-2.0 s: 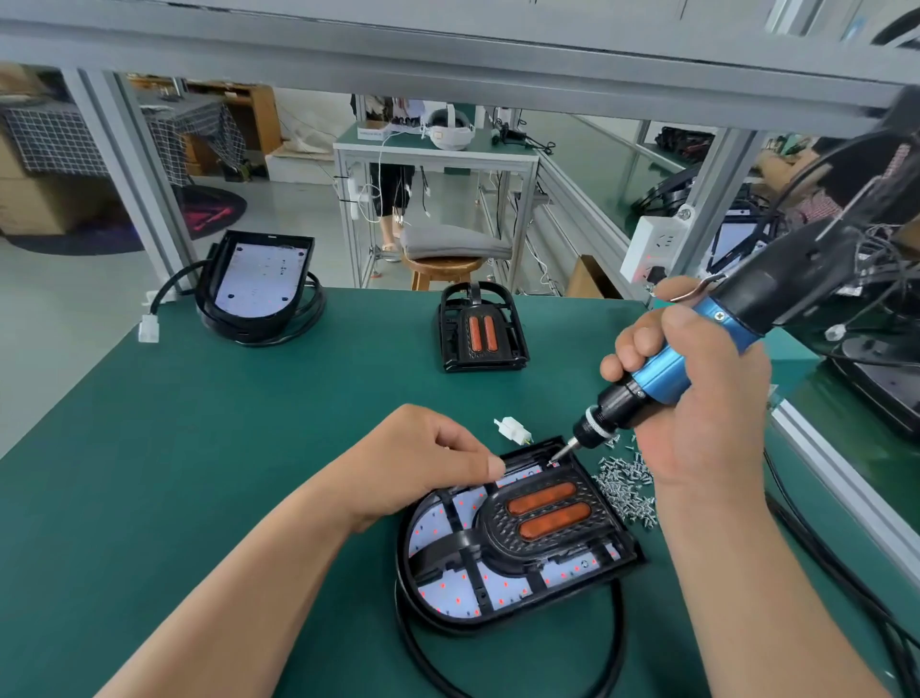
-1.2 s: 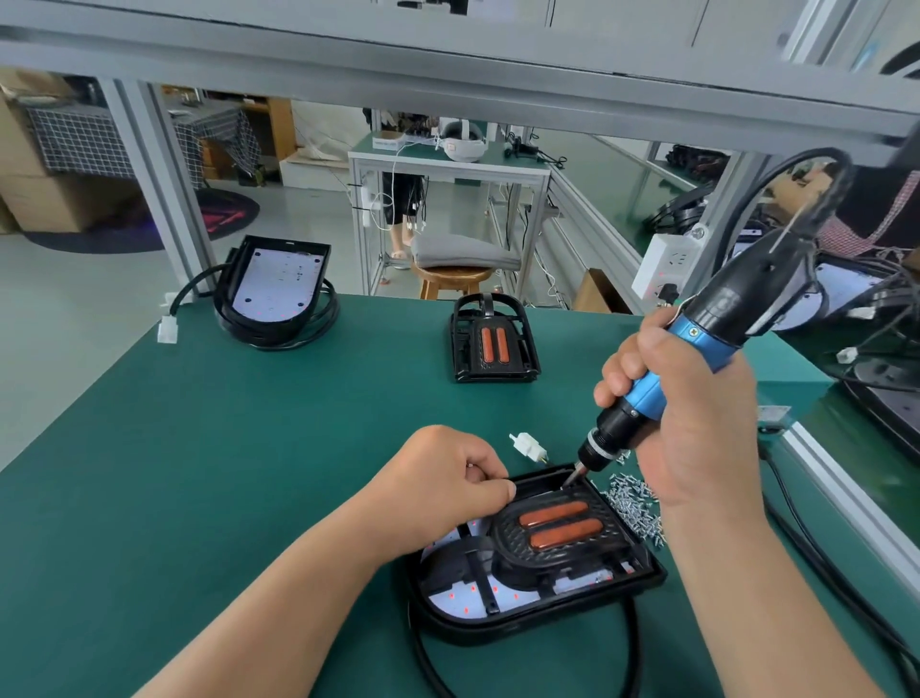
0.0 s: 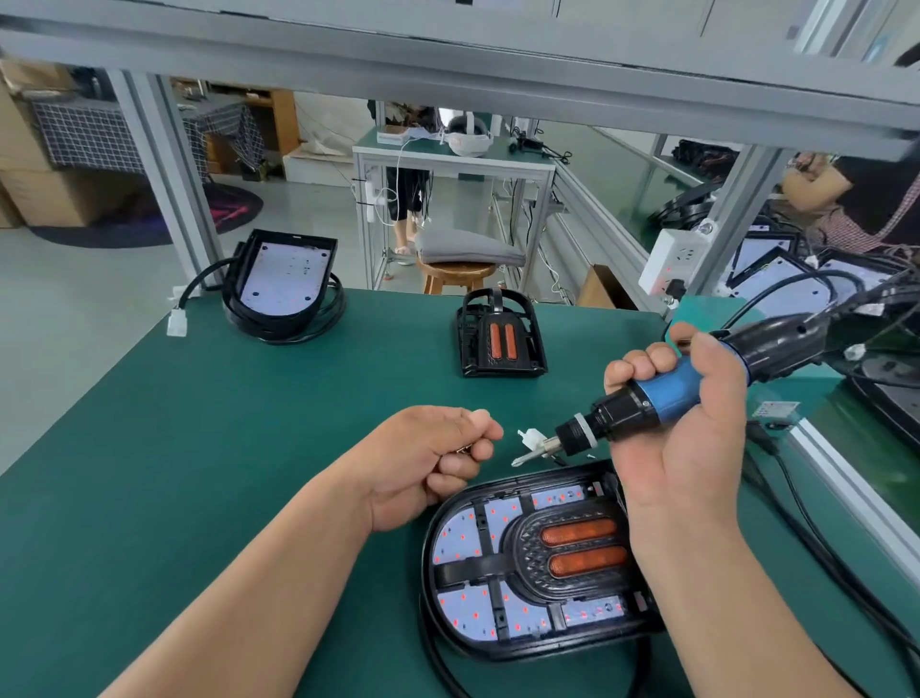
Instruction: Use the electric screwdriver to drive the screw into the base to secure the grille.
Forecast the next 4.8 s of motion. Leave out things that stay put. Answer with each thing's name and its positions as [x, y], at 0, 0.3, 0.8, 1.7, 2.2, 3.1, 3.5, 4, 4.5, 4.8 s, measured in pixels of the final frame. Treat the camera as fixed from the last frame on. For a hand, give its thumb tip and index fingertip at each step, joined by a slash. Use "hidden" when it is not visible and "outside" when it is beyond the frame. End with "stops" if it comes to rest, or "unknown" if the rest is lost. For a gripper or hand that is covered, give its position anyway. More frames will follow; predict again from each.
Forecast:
blue and black electric screwdriver: [678, 390] [675, 390] [676, 389] [676, 388] [672, 386] [668, 385] [647, 377] [648, 379] [671, 380] [673, 384]
handful of small silver screws: [460, 450] hidden hidden [454, 457] [449, 472] [448, 472] [450, 431] [438, 446] [425, 462] hidden
small silver screw: hidden hidden hidden [508, 448] [504, 446] [503, 446] [499, 441] [500, 433] [499, 440] [501, 484]
left hand: [484, 420]/[496, 440] [476, 434]/[498, 435] [491, 418]/[496, 442] [495, 449]/[509, 447] [500, 459]/[507, 449] [504, 464]/[507, 447] [493, 455]/[494, 443] [495, 446]/[495, 436] [481, 447]/[485, 467] [460, 505]/[480, 502]
right hand: [682, 335]/[673, 337] [679, 339]/[672, 340] [681, 338]/[672, 340] [680, 337]/[674, 340] [683, 337]/[677, 338] [673, 334]/[670, 337] [657, 332]/[646, 344] [664, 334]/[647, 345] [674, 336]/[662, 343] [665, 334]/[661, 328]

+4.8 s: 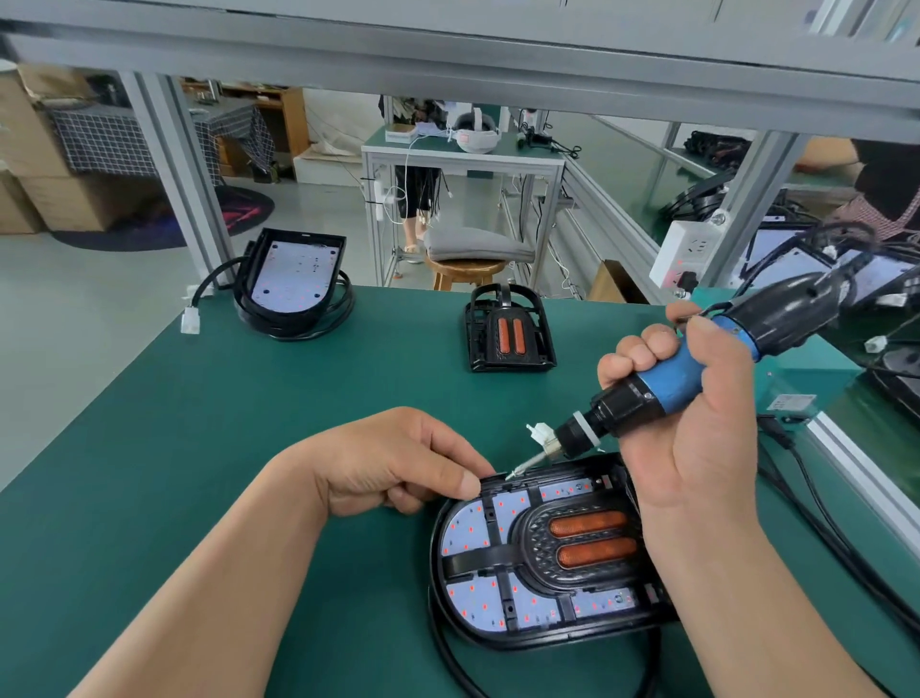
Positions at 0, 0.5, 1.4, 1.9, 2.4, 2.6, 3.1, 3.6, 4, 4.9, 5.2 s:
blue and black electric screwdriver: [683, 374] [642, 381] [616, 383] [636, 388] [669, 386] stops
small silver screw: [509, 476] [499, 500] [487, 514] [494, 508] hidden hidden hidden hidden hidden hidden hidden
left hand: [468, 498]/[488, 494] [465, 495]/[480, 493] [472, 493]/[488, 488] [474, 494]/[486, 493] [450, 422]/[472, 420] [469, 419]/[485, 426] [467, 425]/[496, 429] [471, 411]/[475, 416] [469, 400]/[472, 419] [473, 425]/[487, 417] [481, 438]/[498, 429]
right hand: [675, 324]/[670, 318] [614, 347]/[610, 323] [567, 376]/[575, 357] [608, 382]/[596, 331] [666, 349]/[656, 321] [671, 346]/[663, 321] [671, 343]/[666, 323] [661, 346]/[660, 324] [661, 348]/[657, 326] [663, 347]/[660, 326] [671, 338]/[672, 322]

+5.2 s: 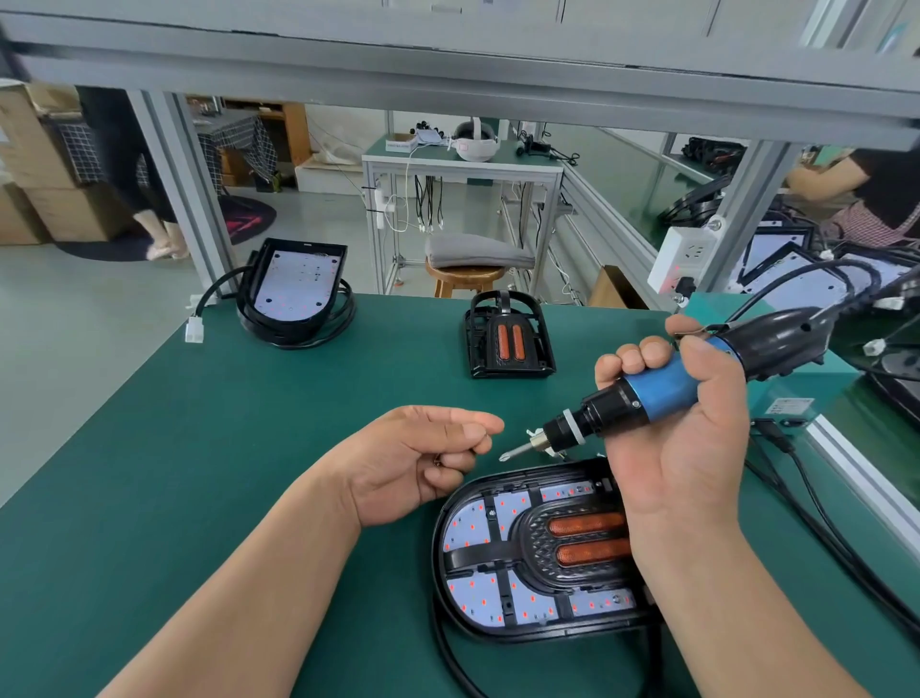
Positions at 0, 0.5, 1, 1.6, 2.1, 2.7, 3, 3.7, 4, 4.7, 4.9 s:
blue and black electric screwdriver: [671, 387] [671, 381] [663, 380] [665, 381] [665, 383] [661, 382] [659, 381] [651, 375] [660, 380] [679, 383] [675, 382]
handful of small silver screws: hidden [438, 466] [436, 470] [440, 475] [440, 476] hidden hidden [456, 438] [459, 437] hidden hidden
small silver screw: hidden [494, 438] [497, 440] [501, 445] [500, 443] [501, 449] [499, 445] [499, 443] [503, 439] [506, 481] [506, 490]
left hand: [481, 444]/[498, 435] [488, 456]/[505, 442] [491, 460]/[500, 455] [497, 453]/[496, 466] [494, 456]/[501, 461] [493, 459]/[499, 464] [495, 458]/[499, 461] [488, 452]/[492, 454] [492, 448]/[497, 450] [488, 492]/[487, 487] [488, 490]/[486, 486]
right hand: [667, 344]/[667, 329] [671, 338]/[674, 327] [663, 337]/[670, 326] [657, 340]/[669, 328] [662, 339]/[669, 327] [657, 334]/[666, 328] [658, 334]/[666, 331] [655, 324]/[656, 331] [675, 328]/[665, 339] stops

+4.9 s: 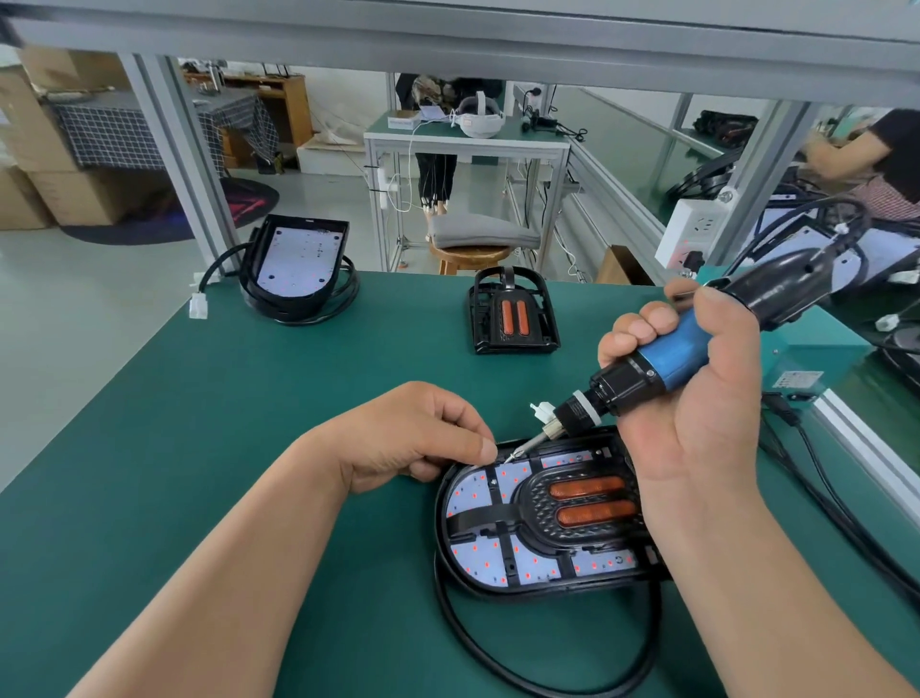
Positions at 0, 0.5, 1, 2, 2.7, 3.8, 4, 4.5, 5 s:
blue and black electric screwdriver: [681, 350] [669, 383] [656, 389] [650, 399] [633, 412] [727, 359] [724, 358] [717, 356] [703, 359]
black lamp base with orange-striped grille and cable: [551, 511] [537, 493] [536, 495] [535, 498] [535, 504] [552, 512] stops
small silver screw: [509, 459] [506, 512] [509, 529] [506, 548] [504, 556] hidden hidden hidden hidden
left hand: [492, 460]/[489, 456] [484, 441]/[481, 442] [484, 441]/[481, 440] [482, 441]/[478, 443] [485, 445]/[479, 444] [494, 401]/[507, 395] [493, 407]/[512, 396] [504, 414]/[510, 406] [504, 418]/[506, 409]
right hand: [680, 294]/[668, 293] [657, 333]/[644, 321] [625, 352]/[615, 331] [591, 398]/[580, 363] [564, 420]/[563, 387] [744, 307]/[737, 314] [749, 305]/[734, 309] [772, 311]/[730, 306] [749, 308]/[712, 304]

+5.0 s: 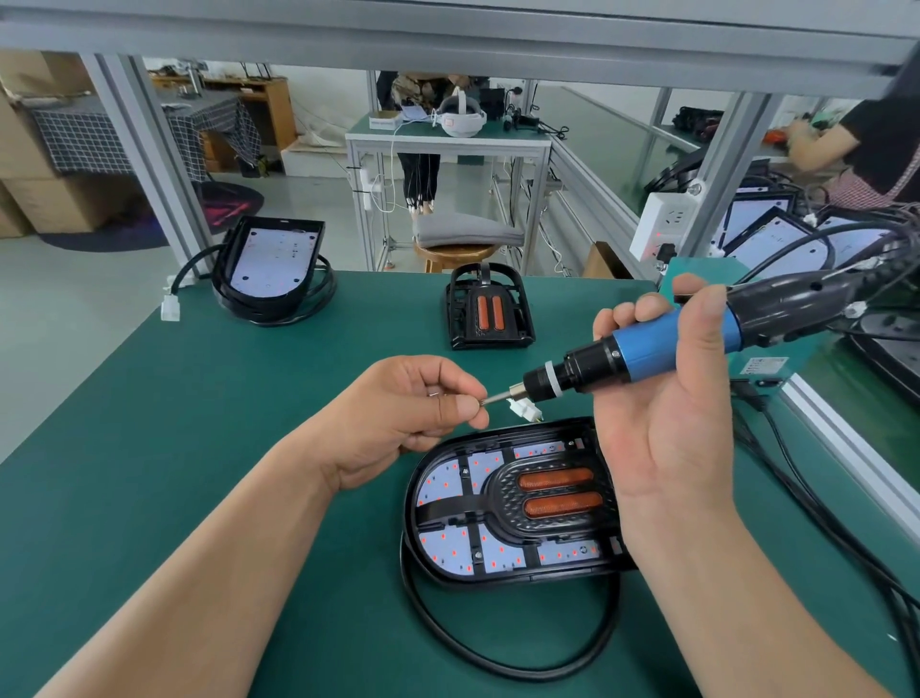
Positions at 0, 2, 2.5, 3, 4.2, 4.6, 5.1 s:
blue and black electric screwdriver: [660, 345] [771, 376] [752, 385] [737, 394] [852, 355] [845, 353] [704, 381]
black lamp base with orange-striped grille and cable: [520, 502] [499, 480] stops
small silver screw: [482, 403] [582, 501] [584, 513] [583, 522] hidden hidden hidden
left hand: [472, 411]/[475, 402] [455, 429]/[445, 436] [454, 428]/[444, 435] [455, 429]/[445, 436] [460, 427]/[447, 435] stops
right hand: [700, 294]/[669, 291] [766, 329]/[749, 316] [738, 340]/[726, 316] [703, 360]/[695, 328] [903, 285]/[815, 296] [804, 333]/[822, 316] [691, 404]/[714, 397]

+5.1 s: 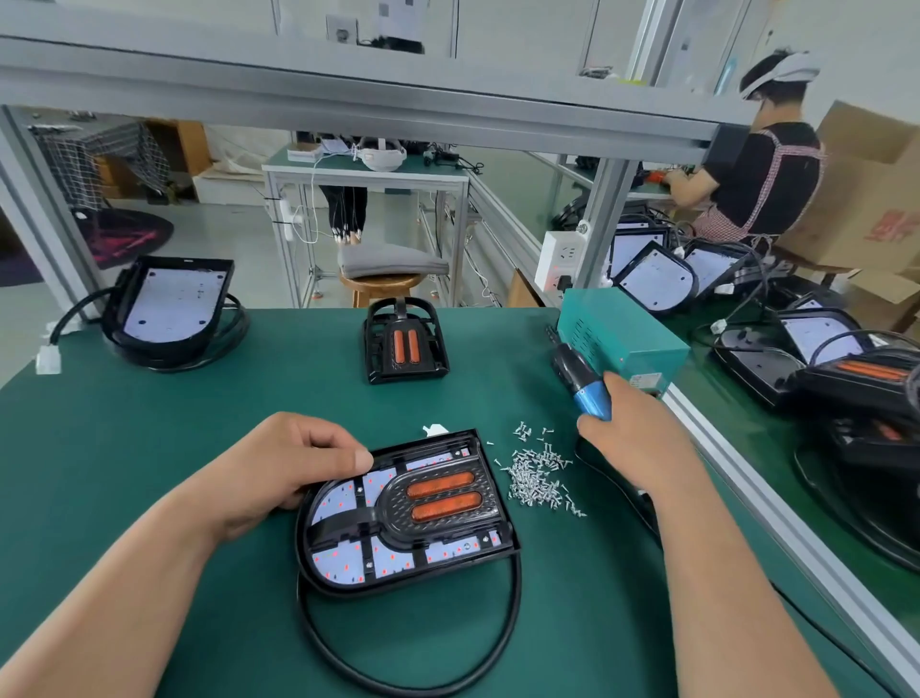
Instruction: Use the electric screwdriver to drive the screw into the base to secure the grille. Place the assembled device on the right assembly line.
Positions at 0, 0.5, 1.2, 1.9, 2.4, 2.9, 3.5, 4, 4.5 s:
blue and black electric screwdriver: [592, 400] [586, 410] [596, 421] stops
black lamp base with orange-striped grille and cable: [408, 511] [409, 512] [409, 514] [401, 559] [394, 557] [424, 517] [536, 402] hidden hidden
left hand: [372, 460]/[365, 472] [369, 461]/[365, 471] [370, 463]/[368, 468] [369, 489]/[374, 485] [373, 486]/[372, 486] [337, 392]/[336, 431] [304, 383]/[305, 404] unknown
right hand: [587, 420]/[604, 412] [569, 422]/[598, 404] [491, 483]/[505, 480] [459, 433]/[442, 436] [430, 483]/[417, 457] [462, 450]/[443, 430] [601, 367]/[575, 348] unknown

